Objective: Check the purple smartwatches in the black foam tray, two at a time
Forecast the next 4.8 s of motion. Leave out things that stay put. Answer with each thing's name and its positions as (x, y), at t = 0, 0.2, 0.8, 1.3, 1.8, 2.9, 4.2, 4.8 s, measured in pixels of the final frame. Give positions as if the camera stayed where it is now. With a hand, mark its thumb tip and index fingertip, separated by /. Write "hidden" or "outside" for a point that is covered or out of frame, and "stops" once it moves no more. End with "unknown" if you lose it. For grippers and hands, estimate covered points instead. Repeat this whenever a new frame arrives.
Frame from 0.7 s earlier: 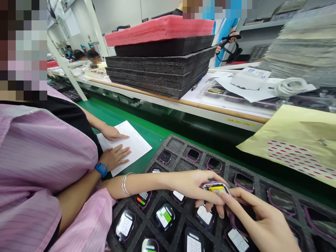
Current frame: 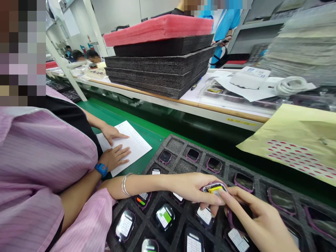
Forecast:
purple smartwatch: (214, 189) (215, 191) (213, 194) (217, 191) (214, 178) (207, 185) (206, 180) (209, 183)
purple smartwatch: (240, 214) (241, 218) (243, 224) (241, 210) (242, 198) (233, 195) (233, 200) (236, 202)
left hand: (228, 207)/(231, 202) (227, 208)/(231, 203) (229, 215)/(220, 209) (229, 179)/(225, 201) (232, 190)/(215, 176) (219, 201)/(220, 186) (218, 194)/(219, 176) (218, 194)/(223, 177)
right hand: (218, 191)/(217, 200) (218, 192)/(217, 196) (219, 192)/(218, 205) (230, 187)/(225, 178) (227, 189)/(226, 177) (230, 193)/(225, 174) (237, 202)/(220, 176) (241, 202)/(223, 177)

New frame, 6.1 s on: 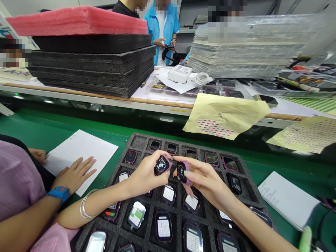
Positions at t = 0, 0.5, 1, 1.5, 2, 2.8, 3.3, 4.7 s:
purple smartwatch: (162, 165) (161, 159) (159, 160) (157, 161) (157, 165) (156, 166) (154, 164) (157, 164)
left hand: (169, 171)/(172, 159) (169, 165)/(167, 150) (160, 166)/(165, 150) (165, 169)/(165, 153) (165, 172)/(167, 158) (161, 171)/(167, 159) (160, 169)/(164, 156) (160, 167)/(163, 154)
right hand: (184, 171)/(174, 158) (185, 167)/(175, 154) (182, 170)/(175, 151) (181, 168)/(175, 149) (178, 173)/(169, 159) (180, 174)/(170, 161) (179, 174)/(170, 161) (179, 171)/(172, 155)

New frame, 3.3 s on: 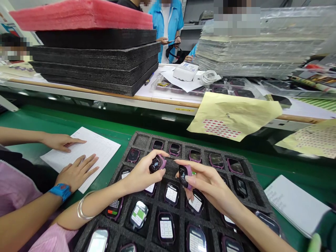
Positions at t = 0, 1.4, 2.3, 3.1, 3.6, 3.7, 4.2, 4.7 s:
right hand: (184, 176)/(174, 162) (184, 173)/(176, 156) (180, 177)/(171, 162) (180, 178)/(171, 164) (180, 178)/(171, 163) (181, 177)/(171, 162) (181, 177)/(172, 162) (183, 176)/(173, 159)

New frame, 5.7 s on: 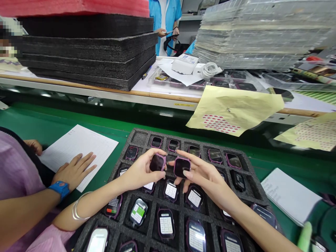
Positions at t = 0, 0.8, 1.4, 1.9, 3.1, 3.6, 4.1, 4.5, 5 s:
purple smartwatch: (182, 167) (180, 174) (181, 175) (183, 175) (182, 171) (183, 171) (182, 174) stops
left hand: (167, 174)/(167, 155) (161, 173)/(167, 160) (160, 172)/(167, 159) (159, 170)/(166, 156) (163, 169)/(167, 152) (163, 169)/(168, 154) (160, 173)/(165, 162) (162, 171)/(166, 155) (160, 172)/(167, 159)
right hand: (184, 170)/(176, 150) (180, 176)/(171, 161) (180, 176)/(171, 160) (181, 176)/(172, 160) (181, 173)/(174, 156) (182, 173)/(174, 154) (182, 176)/(173, 161) (181, 178)/(171, 159) (181, 177)/(172, 164)

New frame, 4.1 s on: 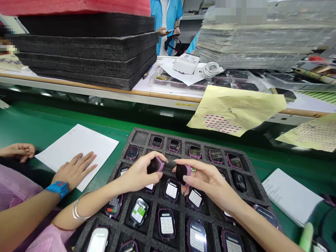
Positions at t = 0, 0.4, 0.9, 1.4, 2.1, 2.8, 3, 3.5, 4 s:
left hand: (161, 173)/(166, 161) (163, 171)/(167, 155) (161, 172)/(168, 159) (160, 172)/(168, 157) (160, 169)/(167, 155) (163, 168)/(168, 150) (163, 164)/(170, 150) (162, 166)/(169, 151) (161, 170)/(166, 162)
right hand: (183, 177)/(174, 161) (182, 178)/(172, 159) (182, 177)/(173, 164) (182, 178)/(171, 162) (182, 177)/(172, 161) (182, 173)/(174, 154) (183, 173)/(176, 153) (182, 173)/(175, 153) (183, 174)/(173, 156)

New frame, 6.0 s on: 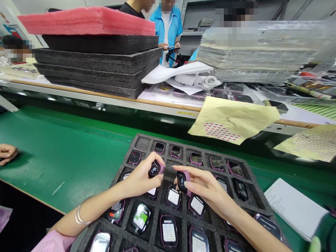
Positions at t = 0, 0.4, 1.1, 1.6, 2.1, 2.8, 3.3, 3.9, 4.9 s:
purple smartwatch: (156, 169) (155, 168) (159, 167) (160, 168) (155, 172) (154, 171) (154, 170) (151, 170) (163, 174)
purple smartwatch: (183, 182) (185, 182) (182, 175) (183, 177) (181, 177) (183, 180) (184, 181) (186, 182) (183, 179)
left hand: (160, 175)/(162, 168) (159, 173)/(161, 168) (161, 171)/(165, 159) (163, 175)/(166, 160) (160, 178)/(163, 168) (157, 178)/(165, 168) (158, 176)/(165, 164) (157, 176)/(161, 165) (164, 179)/(170, 165)
right hand: (183, 182)/(172, 164) (184, 182)/(173, 164) (182, 178)/(175, 158) (183, 178)/(176, 158) (183, 181)/(174, 162) (182, 182)/(172, 166) (184, 182)/(173, 167) (186, 185)/(174, 168) (182, 183)/(174, 163)

